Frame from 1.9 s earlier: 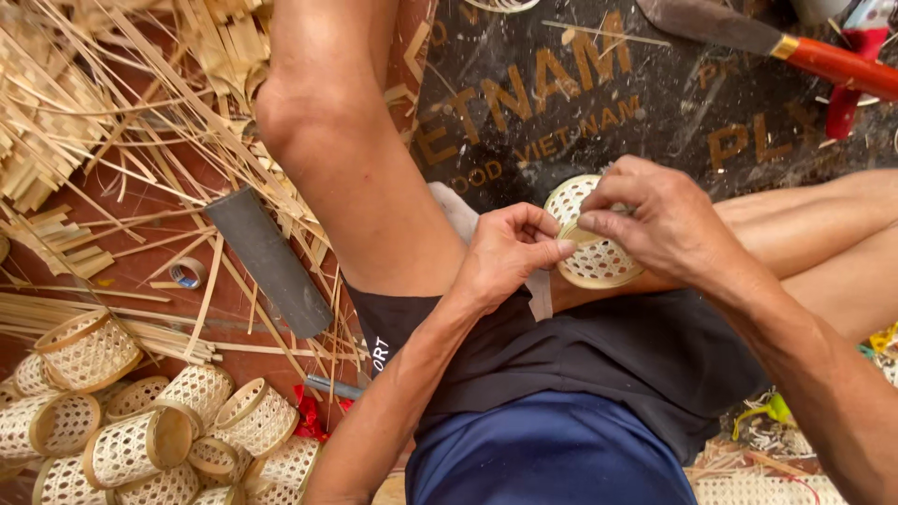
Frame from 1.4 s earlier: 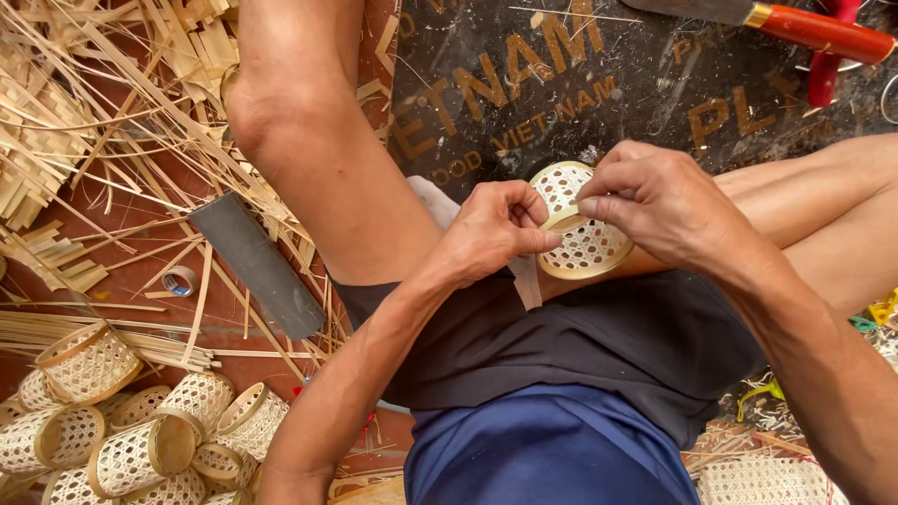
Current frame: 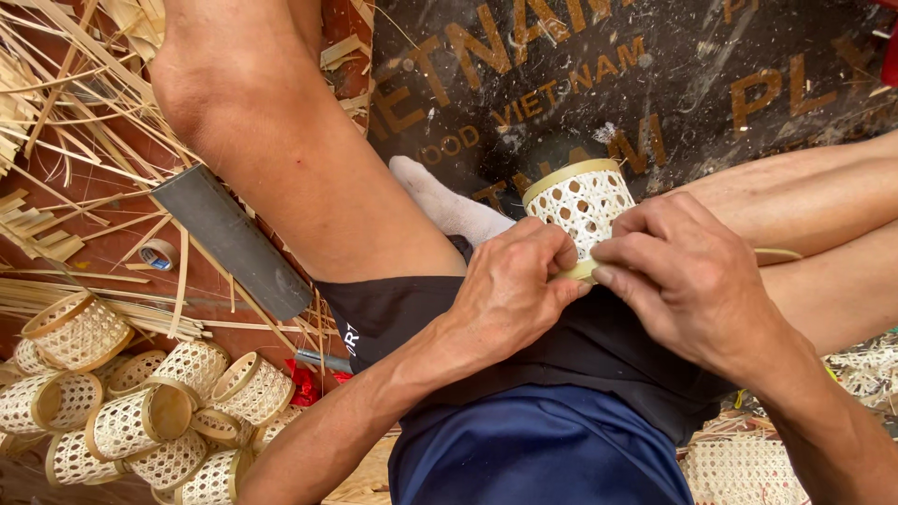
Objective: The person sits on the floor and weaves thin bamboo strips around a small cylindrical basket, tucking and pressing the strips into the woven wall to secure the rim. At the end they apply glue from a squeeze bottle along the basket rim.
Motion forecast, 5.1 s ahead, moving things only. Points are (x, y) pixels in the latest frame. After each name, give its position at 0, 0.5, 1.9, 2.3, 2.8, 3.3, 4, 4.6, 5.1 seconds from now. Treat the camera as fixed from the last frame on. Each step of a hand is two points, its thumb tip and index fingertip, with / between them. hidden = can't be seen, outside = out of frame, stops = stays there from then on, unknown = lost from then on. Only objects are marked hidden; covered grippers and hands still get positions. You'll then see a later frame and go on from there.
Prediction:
small woven bamboo basket: (582, 219) (602, 215) (591, 215) (591, 220) (579, 210) (593, 201) (596, 205) (602, 187) (588, 187)
thin curved bamboo strip: (765, 251) hidden hidden hidden (696, 188) (637, 176) (711, 198) (705, 118) (675, 141)
left hand: (580, 287)/(561, 268) (565, 266)/(560, 250) (570, 208)/(557, 190) (568, 208)/(554, 186) (564, 204)/(552, 189) (557, 199)/(549, 193) (565, 214)/(558, 204) (539, 190)/(534, 182) (541, 205)/(531, 189)
right hand: (604, 275)/(604, 250) (600, 275)/(604, 266) (583, 189)/(583, 172) (565, 198)/(572, 175) (579, 230)/(588, 217) (529, 240)/(548, 221) (526, 236)/(530, 215) (760, 195)/(756, 193) (668, 212)/(685, 189)

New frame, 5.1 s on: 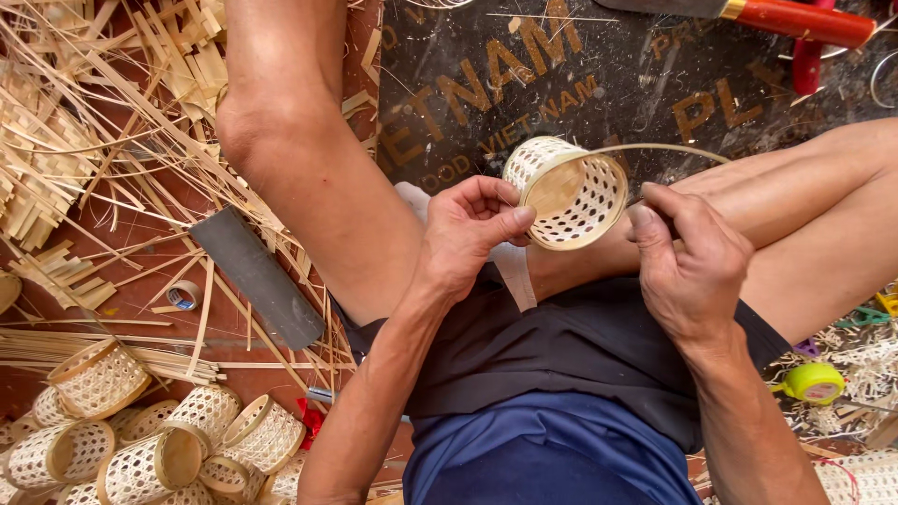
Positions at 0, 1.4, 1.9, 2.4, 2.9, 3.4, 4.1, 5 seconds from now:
small woven bamboo basket: (565, 192) (585, 195) (582, 209) (569, 210) (569, 216) (567, 213) (591, 246) (567, 188)
thin curved bamboo strip: (631, 146) (600, 169) (616, 186) (605, 173) (593, 159) (534, 130) (561, 135) (610, 101)
left hand: (527, 211)/(518, 199) (551, 199)/(553, 180) (569, 190)/(557, 188) (550, 196)/(543, 194) (531, 209)/(530, 199) (500, 205)/(507, 194) (504, 262)/(507, 234) (538, 224)/(536, 198)
right hand: (633, 200)/(644, 180) (608, 169)/(608, 163) (623, 178)/(623, 169) (579, 175)/(584, 170) (616, 143)/(625, 125) (599, 201)/(609, 183) (634, 254)/(645, 230) (522, 199)/(529, 183)

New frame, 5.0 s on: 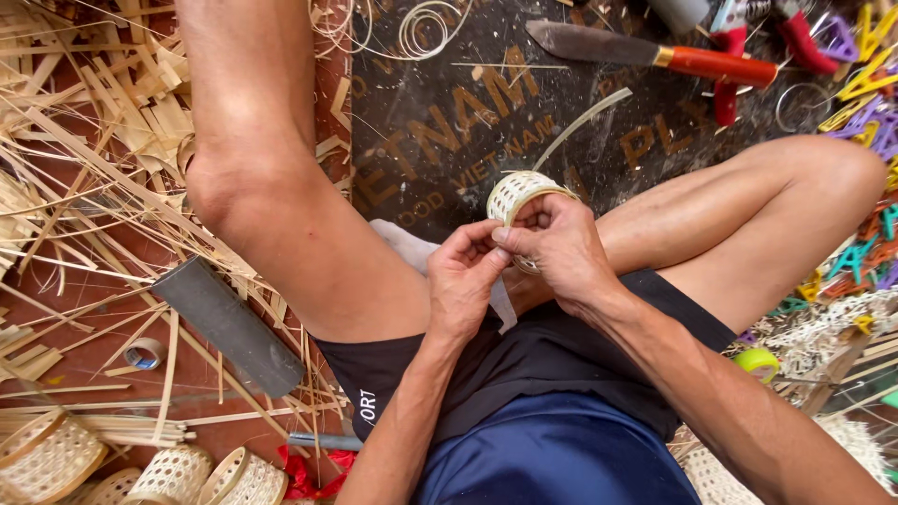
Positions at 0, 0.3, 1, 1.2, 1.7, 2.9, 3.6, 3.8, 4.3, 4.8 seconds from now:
small woven bamboo basket: (530, 213) (533, 211) (533, 217) (530, 233) (528, 236) (530, 244) (530, 230) stops
thin curved bamboo strip: (561, 137) (573, 137) (560, 131) (570, 160) (627, 175) hidden (531, 169) (536, 170) (522, 181) (524, 184)
left hand: (507, 247)/(503, 223) (518, 240)/(517, 217) (513, 236)/(506, 214) (515, 247)/(510, 224) (504, 252)/(500, 233) (510, 237)/(501, 230) (511, 251)/(504, 225) (517, 252)/(514, 229) (520, 258)/(517, 240) (517, 263)/(513, 240)
right hand: (493, 227)/(498, 212) (497, 213)/(507, 205) (496, 220)/(494, 205) (544, 219)/(540, 190) (516, 222)/(525, 209) (521, 209)/(526, 205) (495, 221)/(499, 220) (491, 223)/(498, 221) (494, 230)/(495, 228) (487, 252)/(486, 241)

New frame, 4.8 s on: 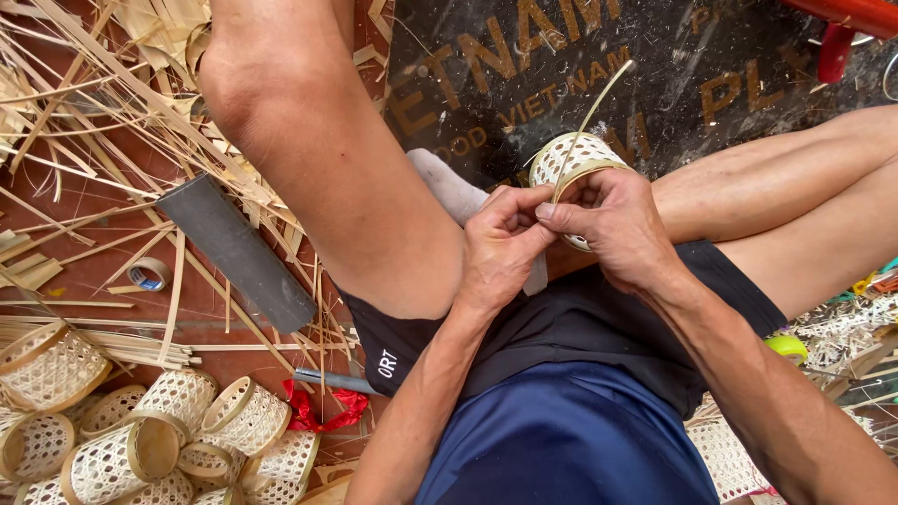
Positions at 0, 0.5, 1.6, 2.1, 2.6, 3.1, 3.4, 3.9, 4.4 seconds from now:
small woven bamboo basket: (578, 182) (584, 182) (581, 196) (591, 199) (586, 199) (588, 205) (592, 202) (592, 200) (579, 193)
thin curved bamboo strip: (581, 126) (577, 111) hidden hidden (618, 161) (609, 176) (611, 173) (647, 233) (685, 227)
left hand: (556, 219)/(554, 192) (557, 217)/(545, 191) (569, 208)/(553, 199) (557, 198)/(551, 187) (554, 199)/(554, 179) (557, 200)/(557, 184) (571, 189)/(574, 164) (567, 186)/(568, 161) (536, 162)/(545, 152)
right hand: (530, 202)/(529, 189) (559, 206)/(553, 187) (581, 182)/(593, 173) (596, 164)/(603, 147) (630, 149)/(638, 145) (617, 174)/(633, 180) (618, 169)/(628, 169) (653, 199)/(656, 200) (724, 186)/(720, 179)

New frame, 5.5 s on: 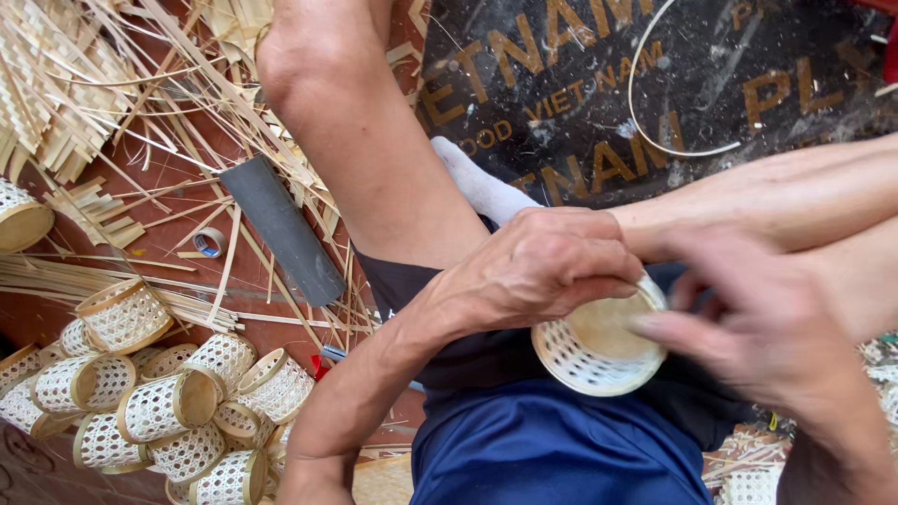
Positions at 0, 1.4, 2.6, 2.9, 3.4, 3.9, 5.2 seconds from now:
small woven bamboo basket: (600, 331) (621, 414) (608, 361) (609, 368) (626, 318) (608, 304) (612, 315)
left hand: (619, 295)/(631, 277) (588, 399)/(614, 371) (609, 303)/(601, 318) (587, 288)/(613, 321) (607, 365)/(620, 258) (612, 328)/(619, 264) (605, 329)/(629, 289)
right hand: (663, 302)/(665, 251) (646, 413)/(650, 390) (629, 324)/(632, 308) (637, 323)/(644, 314) (685, 328)/(682, 287) (597, 333)/(589, 287) (596, 349)/(592, 300)

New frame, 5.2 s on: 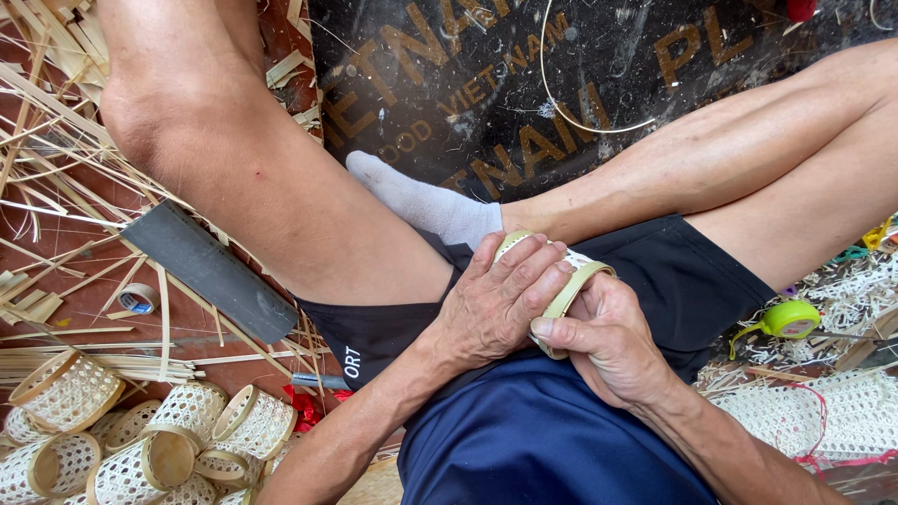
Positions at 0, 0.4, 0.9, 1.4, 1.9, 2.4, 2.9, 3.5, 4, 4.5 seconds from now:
small woven bamboo basket: (556, 289) (558, 292) (538, 307) (532, 320) (544, 339) (524, 264) (520, 184) (493, 120) (512, 139) (516, 140)
left hand: (552, 303)/(566, 263) (556, 329)/(563, 256) (516, 310)/(505, 235) (512, 287)/(506, 277) (516, 346)/(516, 300) (508, 296)/(490, 255) (474, 210)/(460, 168) (465, 161)/(443, 109) (483, 158)/(466, 105) (487, 163)/(476, 105)
right hand: (545, 327)/(536, 276) (550, 326)/(542, 284) (556, 268)/(555, 250) (546, 285)/(552, 274) (571, 312)/(568, 289) (556, 249)/(554, 230) (598, 187)/(584, 162) (540, 99)/(536, 63) (511, 116)/(548, 109) (503, 106)/(547, 100)

